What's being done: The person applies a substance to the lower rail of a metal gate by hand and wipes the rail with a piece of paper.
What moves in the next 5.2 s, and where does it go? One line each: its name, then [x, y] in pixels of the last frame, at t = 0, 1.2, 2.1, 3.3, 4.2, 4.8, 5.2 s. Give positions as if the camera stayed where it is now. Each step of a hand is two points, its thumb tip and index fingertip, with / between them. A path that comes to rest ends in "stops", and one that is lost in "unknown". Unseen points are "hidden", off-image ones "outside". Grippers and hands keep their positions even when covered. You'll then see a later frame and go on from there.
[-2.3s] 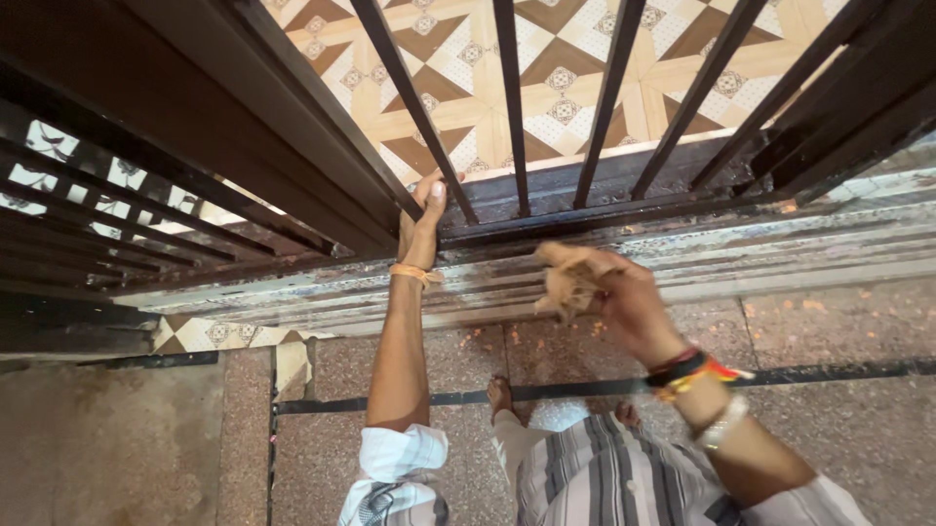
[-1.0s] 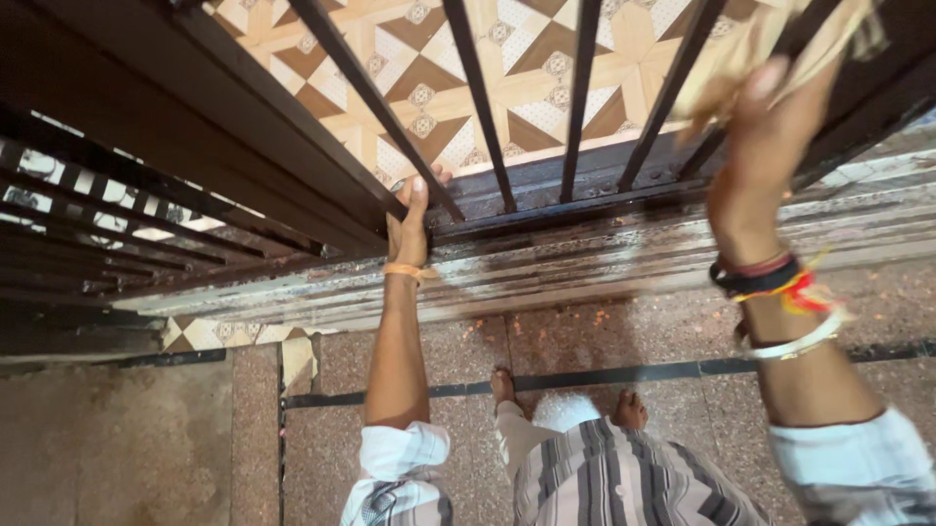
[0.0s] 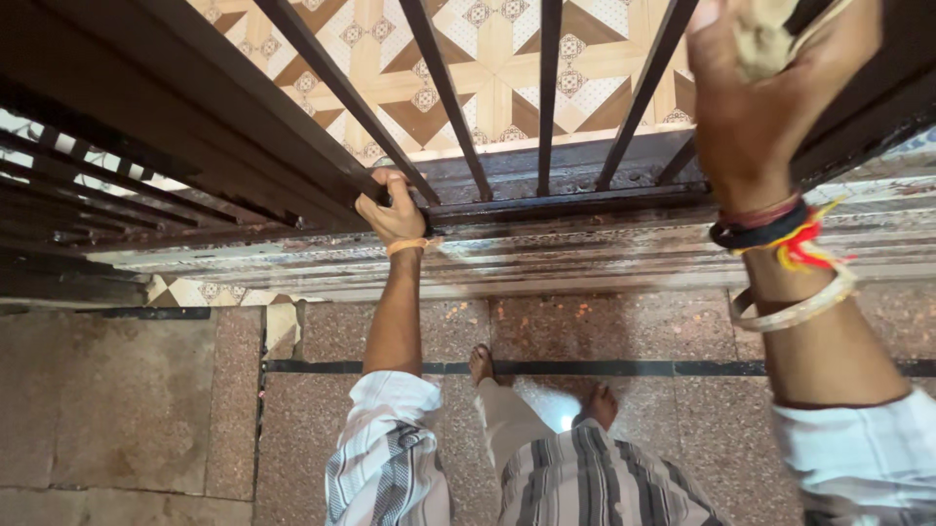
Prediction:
crumpled beige paper: [763, 35] outside [686, 136] [731, 79] [672, 165] outside [671, 152]
right hand: [710, 23]/[763, 16] outside [723, 108]/[696, 115] [803, 31]/[750, 39] [677, 150]/[676, 141] outside [689, 139]/[678, 136]

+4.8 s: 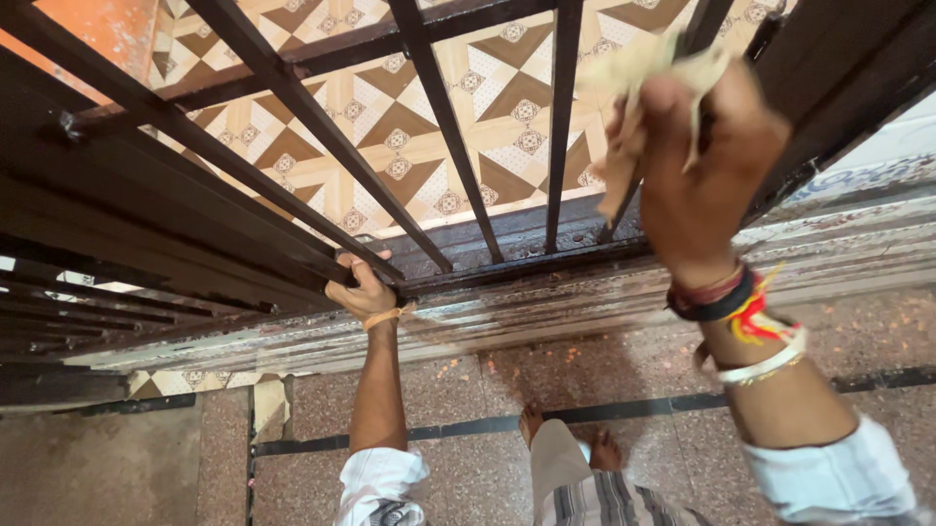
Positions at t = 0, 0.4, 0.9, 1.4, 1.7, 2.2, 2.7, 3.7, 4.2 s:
crumpled beige paper: [636, 95] [597, 220] [657, 61] [592, 210] [589, 235] [630, 101] [588, 232] [593, 218] [622, 120]
right hand: [661, 77]/[653, 75] [609, 209]/[600, 206] [682, 78]/[678, 72] [615, 193]/[611, 199] [596, 225]/[601, 223] [656, 97]/[650, 88] [599, 220]/[602, 215] [610, 198]/[605, 191] [642, 117]/[652, 100]

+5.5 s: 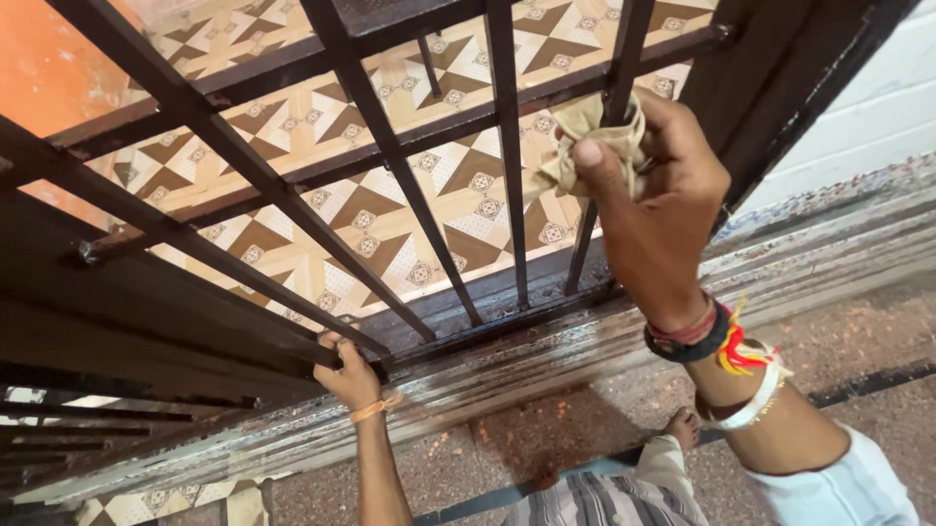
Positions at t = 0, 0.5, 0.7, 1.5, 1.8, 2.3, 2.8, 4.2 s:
crumpled beige paper: [597, 139] [554, 279] [552, 264] [553, 286] [567, 203] [552, 282] [583, 158] [562, 273]
right hand: [597, 150]/[613, 112] [562, 274]/[565, 270] [564, 261]/[563, 248] [565, 285]/[568, 271] [577, 201]/[584, 180] [565, 273]/[564, 269] [603, 149]/[607, 121] [570, 269]/[576, 255]

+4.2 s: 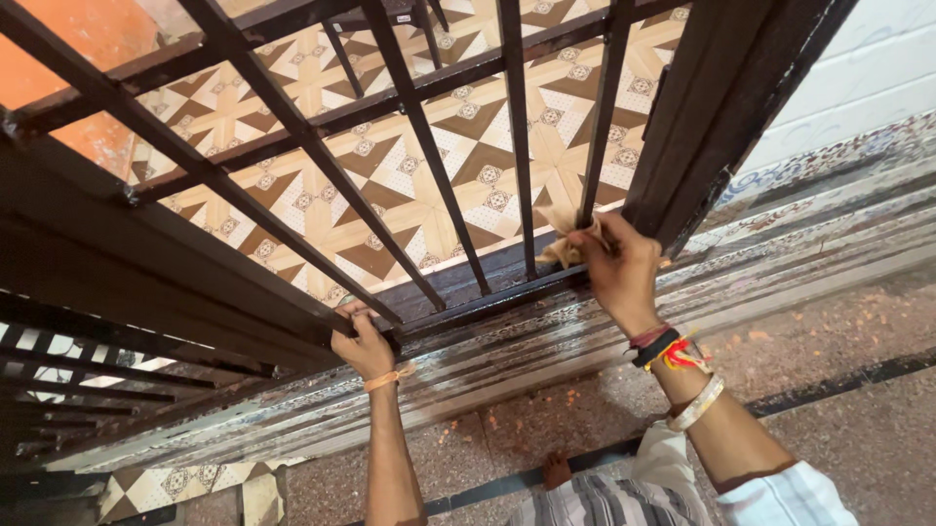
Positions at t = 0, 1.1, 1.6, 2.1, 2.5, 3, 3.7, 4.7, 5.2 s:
crumpled beige paper: [567, 237] [582, 207] [612, 159] [598, 83] [587, 109] [575, 197] [570, 246] [575, 176] [567, 252]
right hand: [576, 232]/[582, 219] [580, 202]/[601, 200] [582, 182]/[607, 158] [604, 84]/[631, 56] [590, 102]/[594, 95] [582, 192]/[583, 183] [576, 241]/[578, 235] [589, 165]/[584, 168] [576, 241]/[569, 242]

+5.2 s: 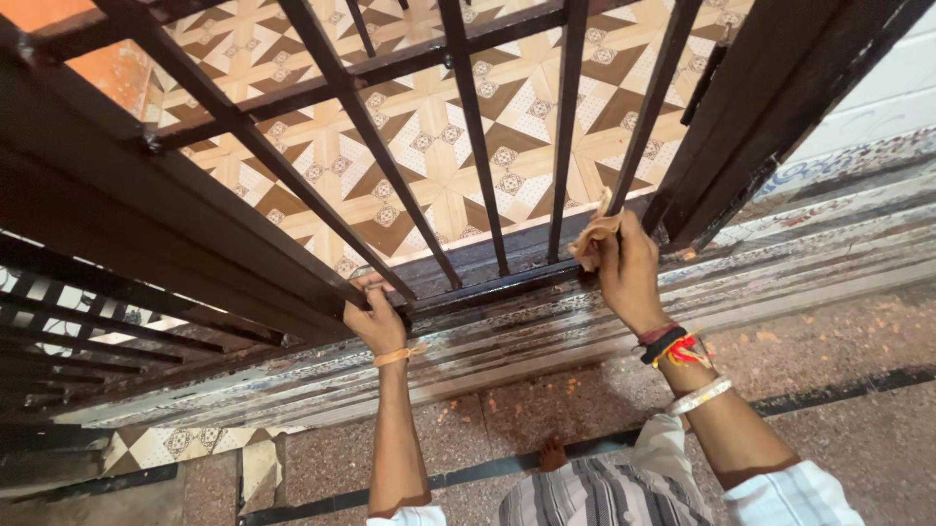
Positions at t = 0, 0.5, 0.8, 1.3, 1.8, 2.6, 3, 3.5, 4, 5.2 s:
crumpled beige paper: [595, 237] [619, 195] [652, 61] [602, 216] [644, 130] [599, 235] [594, 166] [557, 100] [550, 191] [548, 171]
right hand: [606, 226]/[598, 226] [617, 194]/[622, 185] [658, 55]/[646, 57] [607, 208]/[606, 212] [632, 128]/[644, 125] [599, 232]/[609, 228] [580, 179]/[578, 161] [566, 98]/[561, 58] [556, 177]/[554, 166] [546, 151]/[553, 172]

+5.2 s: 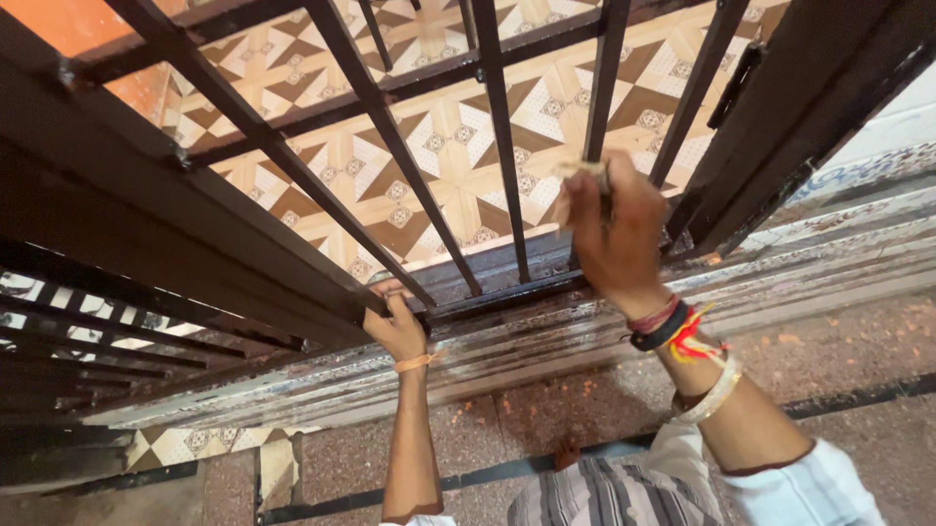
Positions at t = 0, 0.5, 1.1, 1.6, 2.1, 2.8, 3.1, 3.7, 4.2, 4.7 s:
crumpled beige paper: [578, 183] [565, 259] [515, 249] [490, 167] [507, 270] [446, 253] [418, 184] [507, 319] [421, 346] [356, 228]
left hand: [393, 295]/[401, 286] [393, 293]/[403, 285] [391, 292]/[399, 282] [391, 293]/[399, 283] [391, 293]/[398, 283] [389, 295]/[396, 284] [389, 293]/[397, 283] [450, 353]/[405, 332] [414, 341]/[401, 323] [363, 196]/[373, 194]
right hand: [577, 163]/[583, 183] [572, 252]/[575, 237] [513, 249]/[517, 226] [482, 143]/[482, 129] [518, 267]/[517, 248] [441, 258]/[442, 221] [406, 184]/[408, 142] [516, 326]/[515, 305] [545, 314]/[556, 281] [637, 7]/[580, 99]

